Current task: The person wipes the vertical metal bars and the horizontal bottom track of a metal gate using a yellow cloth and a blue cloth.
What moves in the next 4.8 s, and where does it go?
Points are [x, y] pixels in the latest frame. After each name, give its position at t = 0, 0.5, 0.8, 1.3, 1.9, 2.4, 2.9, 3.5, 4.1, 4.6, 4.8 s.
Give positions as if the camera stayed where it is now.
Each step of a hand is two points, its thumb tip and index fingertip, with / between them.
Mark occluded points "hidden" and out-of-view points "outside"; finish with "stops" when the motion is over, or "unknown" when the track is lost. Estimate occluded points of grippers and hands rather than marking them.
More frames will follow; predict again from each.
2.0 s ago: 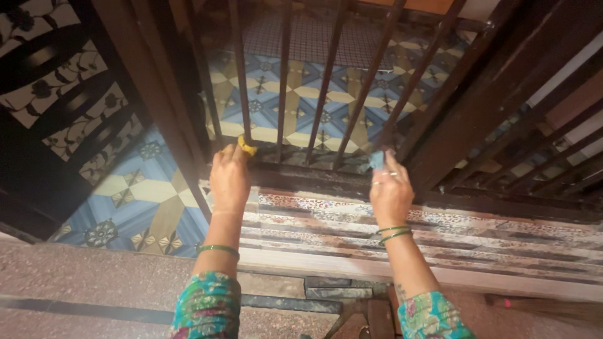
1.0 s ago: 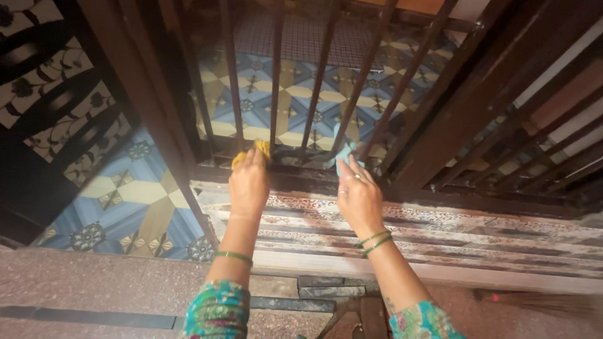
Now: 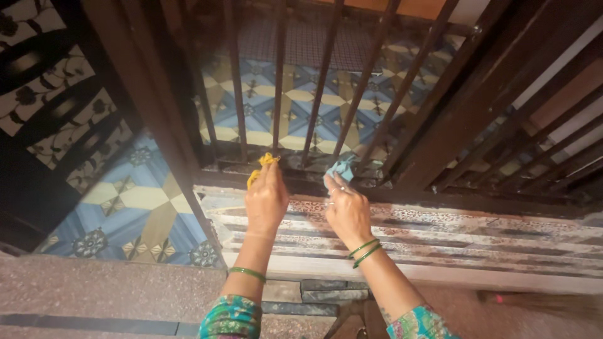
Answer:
yellow cloth: [264, 165] [282, 167] [283, 170] [266, 179] [251, 177] [228, 174] [217, 177] [219, 184] [311, 164] [333, 173] [331, 170]
light blue cloth: [341, 169] [320, 166] [315, 174] [350, 172] [286, 172] [266, 167] [348, 171] [374, 181] [394, 144] [368, 173] [366, 171]
left hand: [277, 174]/[274, 160] [292, 180]/[292, 159] [284, 193]/[287, 171] [281, 182]/[277, 170] [245, 183]/[244, 170] [236, 177]/[228, 164] [226, 182]/[218, 173] [235, 184]/[233, 173] [334, 171]/[334, 166] [335, 178]/[334, 172] [329, 174]/[327, 171]
right hand: [337, 200]/[328, 177] [320, 189]/[310, 170] [328, 205]/[313, 187] [352, 197]/[347, 174] [301, 193]/[286, 173] [273, 188]/[257, 172] [352, 195]/[345, 180] [365, 199]/[367, 180] [394, 172]/[398, 155] [370, 192]/[366, 175] [370, 190]/[369, 173]

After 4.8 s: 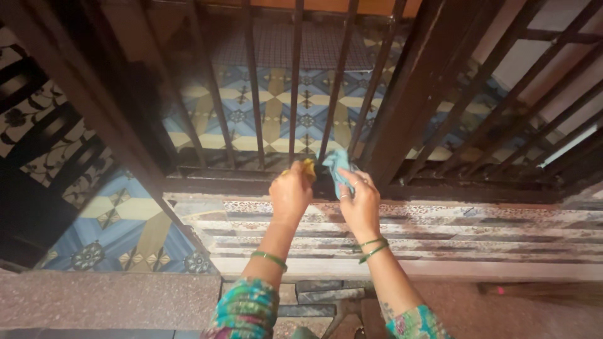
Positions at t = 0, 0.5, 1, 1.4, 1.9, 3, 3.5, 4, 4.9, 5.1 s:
yellow cloth: [306, 169] [283, 150] [287, 166] [261, 153] [273, 145] [241, 135] [250, 156] [227, 142] [248, 157] [242, 159]
light blue cloth: [338, 167] [331, 151] [332, 167] [320, 154] [311, 165] [291, 140] [289, 165] [275, 155] [275, 166] [273, 174]
left hand: [305, 172]/[303, 170] [302, 148]/[290, 135] [296, 166]/[290, 152] [277, 162]/[251, 134] [273, 151]/[271, 141] [255, 142]/[244, 131] [260, 161]/[254, 161] [235, 150]/[227, 144] [258, 163]/[254, 160] [246, 163]/[241, 155]
right hand: [343, 185]/[341, 169] [328, 163]/[338, 149] [329, 183]/[330, 168] [315, 175]/[319, 153] [304, 175]/[307, 169] [286, 158]/[286, 141] [290, 180]/[287, 169] [282, 171]/[274, 154] [290, 182]/[277, 167] [284, 188]/[271, 171]

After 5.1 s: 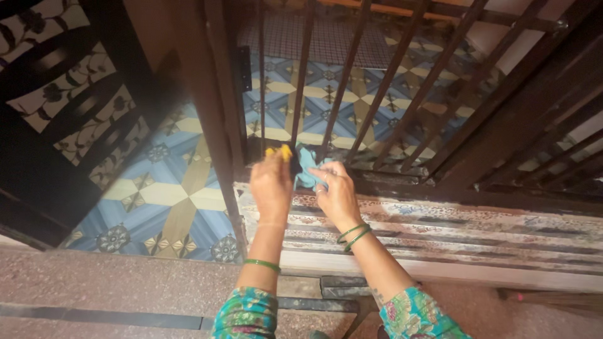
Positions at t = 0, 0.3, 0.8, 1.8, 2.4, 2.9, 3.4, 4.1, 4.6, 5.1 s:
yellow cloth: [280, 153] [267, 119] [274, 144] [275, 171] [301, 174] [359, 167] [361, 164] [332, 161] [333, 163] [308, 162]
light blue cloth: [310, 169] [311, 118] [305, 153] [353, 179] [416, 179] [401, 185] [392, 164] [386, 164] [381, 172] [361, 159]
left hand: [284, 156]/[280, 148] [273, 133]/[268, 125] [280, 149]/[275, 150] [281, 178]/[276, 174] [303, 180]/[305, 170] [370, 177]/[371, 166] [369, 179]/[371, 165] [340, 174]/[341, 158] [341, 175]/[341, 156] [317, 172]/[316, 156]
right hand: [320, 185]/[309, 167] [309, 147]/[308, 121] [307, 176]/[298, 159] [367, 192]/[363, 178] [409, 197]/[416, 180] [404, 194]/[403, 192] [391, 185]/[388, 179] [390, 182]/[385, 181] [362, 200]/[369, 178] [365, 181]/[361, 178]

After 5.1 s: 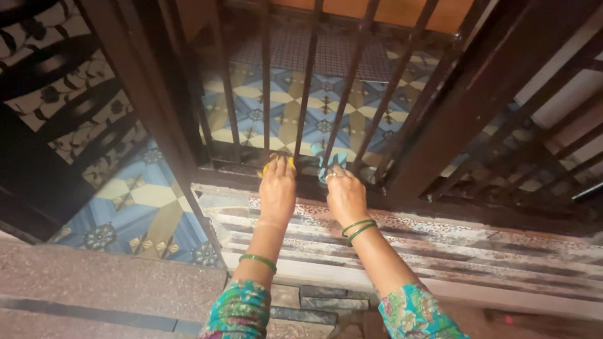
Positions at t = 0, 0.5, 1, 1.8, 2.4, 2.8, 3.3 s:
yellow cloth: [279, 165] [279, 165] [250, 158] [249, 161] [240, 157] [241, 160] [291, 174]
light blue cloth: [332, 164] [332, 161] [305, 164] [307, 167] [289, 167] [292, 166] [324, 186]
left hand: [287, 176]/[287, 160] [285, 175]/[285, 158] [259, 167]/[256, 152] [254, 174]/[253, 156] [249, 165]/[248, 151] [247, 172]/[246, 154] [300, 180]/[296, 175]
right hand: [335, 185]/[331, 182] [335, 182]/[329, 170] [310, 181]/[302, 167] [312, 183]/[305, 168] [297, 177]/[289, 164] [300, 178]/[291, 166] [339, 198]/[331, 180]

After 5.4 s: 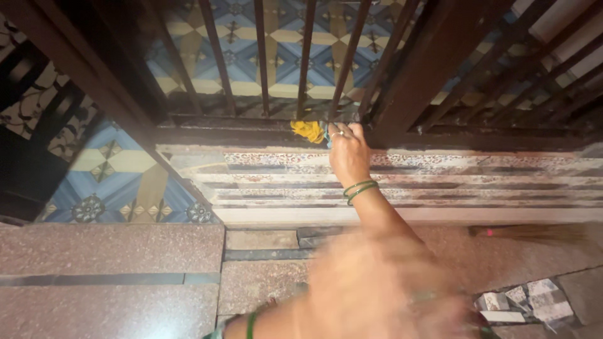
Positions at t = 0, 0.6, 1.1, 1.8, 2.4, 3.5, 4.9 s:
yellow cloth: [307, 131] [297, 135] [306, 124] [312, 143] [310, 126] [297, 90] [255, 94]
light blue cloth: [327, 134] [326, 139] [334, 145] [356, 110] [344, 139] [332, 118] [322, 125]
left hand: [414, 260]/[407, 240] [316, 156]/[315, 133] [306, 146]/[308, 143] [312, 155]/[307, 149] [304, 137]/[304, 119] [298, 103]/[291, 101] [264, 103]/[252, 88]
right hand: [337, 140]/[330, 128] [334, 154]/[327, 134] [340, 164]/[328, 142] [360, 128]/[352, 106] [348, 150]/[345, 135] [330, 142]/[316, 126] [325, 143]/[312, 127]

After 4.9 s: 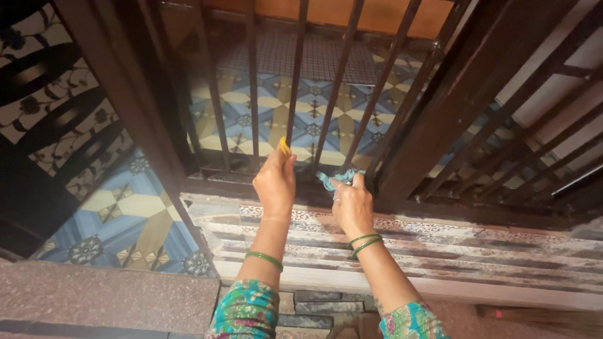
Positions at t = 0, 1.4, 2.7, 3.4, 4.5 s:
yellow cloth: [285, 147] [247, 136] [220, 144] [201, 144] [223, 164]
light blue cloth: [340, 178] [320, 171] [316, 181] [302, 161] [295, 190]
left hand: [293, 155]/[284, 142] [258, 149]/[242, 134] [232, 154]/[224, 149] [216, 154]/[202, 143] [224, 177]/[218, 165]
right hand: [341, 195]/[331, 179] [325, 180]/[321, 170] [323, 188]/[320, 182] [300, 176]/[298, 161] [302, 200]/[289, 182]

